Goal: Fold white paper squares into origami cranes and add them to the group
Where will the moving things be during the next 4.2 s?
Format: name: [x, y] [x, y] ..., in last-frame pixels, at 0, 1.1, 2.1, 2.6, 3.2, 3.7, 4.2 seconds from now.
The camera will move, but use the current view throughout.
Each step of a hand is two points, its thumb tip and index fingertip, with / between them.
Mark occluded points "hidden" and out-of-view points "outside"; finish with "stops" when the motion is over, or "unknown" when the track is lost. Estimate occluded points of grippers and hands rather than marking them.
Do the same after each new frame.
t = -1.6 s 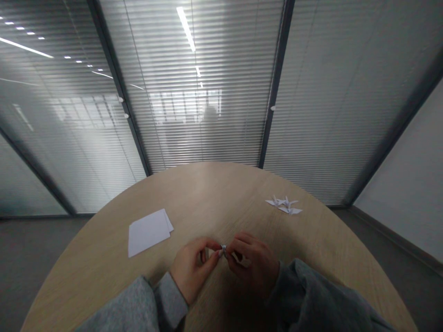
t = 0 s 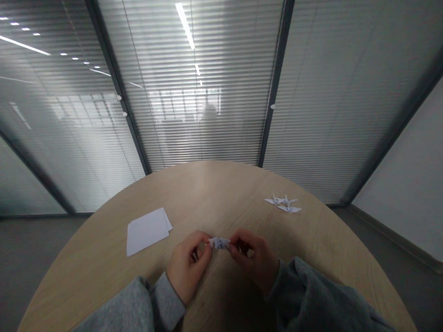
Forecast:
left hand: [212, 244]/[214, 249] [211, 239]/[213, 251] [217, 248]/[216, 260] [217, 241]/[215, 259] [217, 242]/[215, 260] [216, 240]/[212, 256] [215, 238]/[209, 252]
right hand: [227, 246]/[230, 252] [226, 237]/[230, 245] [225, 246]/[226, 255] [226, 239]/[228, 251] [225, 240]/[228, 253] [227, 238]/[229, 247] [228, 235]/[231, 246]

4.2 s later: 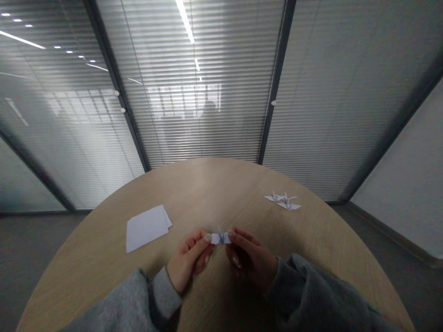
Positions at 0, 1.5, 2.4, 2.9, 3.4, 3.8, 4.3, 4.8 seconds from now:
white origami crane: [221, 238] [220, 234] [221, 236] [221, 244] [221, 244] [222, 250] [224, 244] [223, 242]
right hand: [228, 231]/[230, 242] [233, 227]/[232, 240] [233, 226]/[234, 239] [227, 244]/[221, 234] [229, 242]/[225, 231] [224, 247]/[221, 247] stops

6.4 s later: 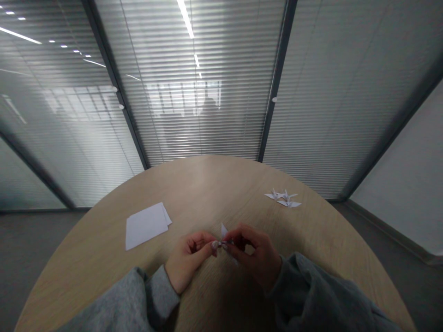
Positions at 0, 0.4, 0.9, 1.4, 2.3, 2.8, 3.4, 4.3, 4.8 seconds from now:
left hand: [223, 243]/[218, 250] [221, 245]/[217, 250] [216, 246]/[214, 252] [214, 246]/[216, 249] [213, 247]/[218, 250] [213, 248]/[215, 255] [214, 246]/[217, 251] [214, 244]/[214, 245] [211, 240]/[211, 247]

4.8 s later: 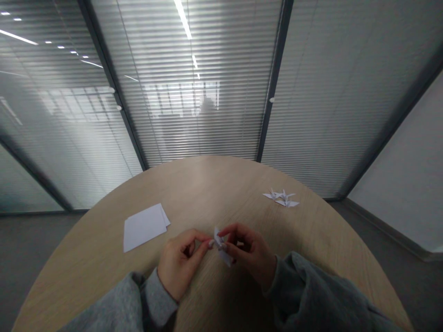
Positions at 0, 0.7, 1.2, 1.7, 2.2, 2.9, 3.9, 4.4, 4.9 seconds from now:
white origami crane: [221, 244] [216, 248] [214, 245] [217, 237] [216, 234] [221, 226] [308, 189] [302, 195] [302, 196]
left hand: [209, 241]/[210, 248] [208, 233]/[209, 239] [209, 232]/[207, 248] [208, 232]/[206, 246] [205, 227]/[207, 245] [201, 225]/[211, 237] [200, 230]/[198, 253] stops
right hand: [219, 244]/[219, 238] [216, 251]/[223, 239] [218, 240]/[219, 255] [224, 230]/[227, 246] [227, 226]/[226, 243] [231, 220]/[233, 233] [317, 195]/[319, 194] [313, 200]/[318, 201] [309, 198]/[310, 202]

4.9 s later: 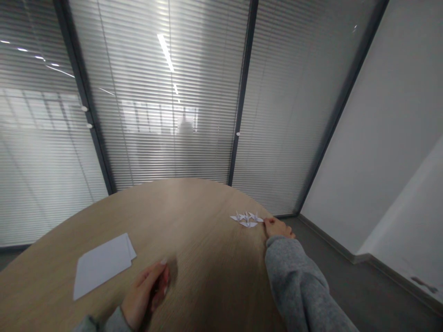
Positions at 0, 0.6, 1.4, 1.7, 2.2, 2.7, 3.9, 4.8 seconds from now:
left hand: [169, 259]/[165, 285] [169, 258]/[166, 283] outside/[141, 289] outside/[136, 290] outside/[136, 296] outside/[136, 296] outside/[137, 297] [103, 291]/[112, 263]
right hand: [265, 219]/[266, 222] [272, 215]/[272, 219] [225, 299]/[224, 262] [219, 305]/[224, 265] [217, 310]/[225, 269] [216, 310]/[224, 270] [215, 310]/[224, 270] [209, 268]/[213, 241]

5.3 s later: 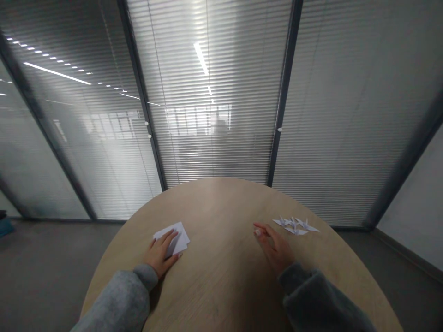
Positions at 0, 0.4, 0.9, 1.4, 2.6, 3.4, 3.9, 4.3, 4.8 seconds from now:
white paper square: [172, 238] [172, 239] [169, 237] [169, 237] [231, 242] [231, 247] [231, 240] stops
left hand: [176, 253]/[178, 234] [172, 252]/[177, 237] [168, 242]/[172, 240] [168, 240]/[172, 238] [227, 264]/[236, 252] [219, 243]/[216, 252] [220, 242]/[217, 245] [220, 243]/[213, 248] [223, 245]/[214, 229]
right hand: [258, 230]/[254, 225] [262, 231]/[255, 228] [262, 231]/[255, 228] [262, 231]/[256, 228] [240, 243]/[239, 247] [242, 244]/[247, 253] unknown

